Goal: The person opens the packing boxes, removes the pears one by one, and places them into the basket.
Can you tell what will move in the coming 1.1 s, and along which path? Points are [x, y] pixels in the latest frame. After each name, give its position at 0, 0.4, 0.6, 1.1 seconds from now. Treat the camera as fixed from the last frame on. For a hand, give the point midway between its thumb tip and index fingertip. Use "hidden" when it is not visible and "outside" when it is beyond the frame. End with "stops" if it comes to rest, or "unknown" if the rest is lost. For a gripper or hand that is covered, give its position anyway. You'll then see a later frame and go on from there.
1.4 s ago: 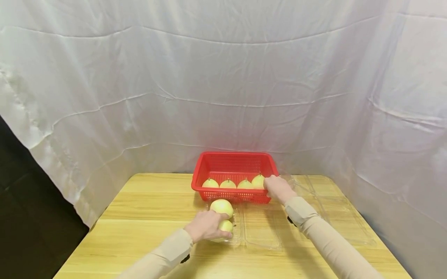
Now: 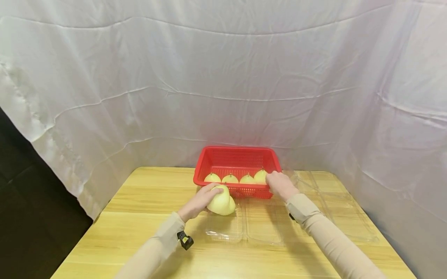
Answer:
pale yellow pear: [219, 199] [215, 193] [213, 184] [209, 164]
left hand: [225, 190] [219, 185] [216, 176] [211, 153]

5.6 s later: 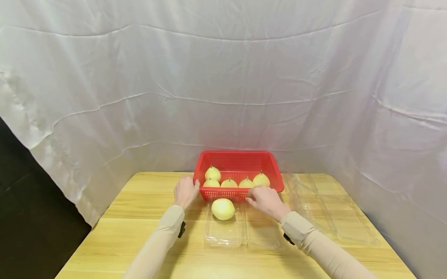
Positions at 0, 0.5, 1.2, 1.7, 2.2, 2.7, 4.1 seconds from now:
pale yellow pear: [223, 209] [223, 209] [220, 211] [219, 211] [221, 210] [226, 203] [235, 167]
right hand: [249, 201] [228, 207] [221, 212] [219, 214] [220, 210] [223, 205] [234, 164]

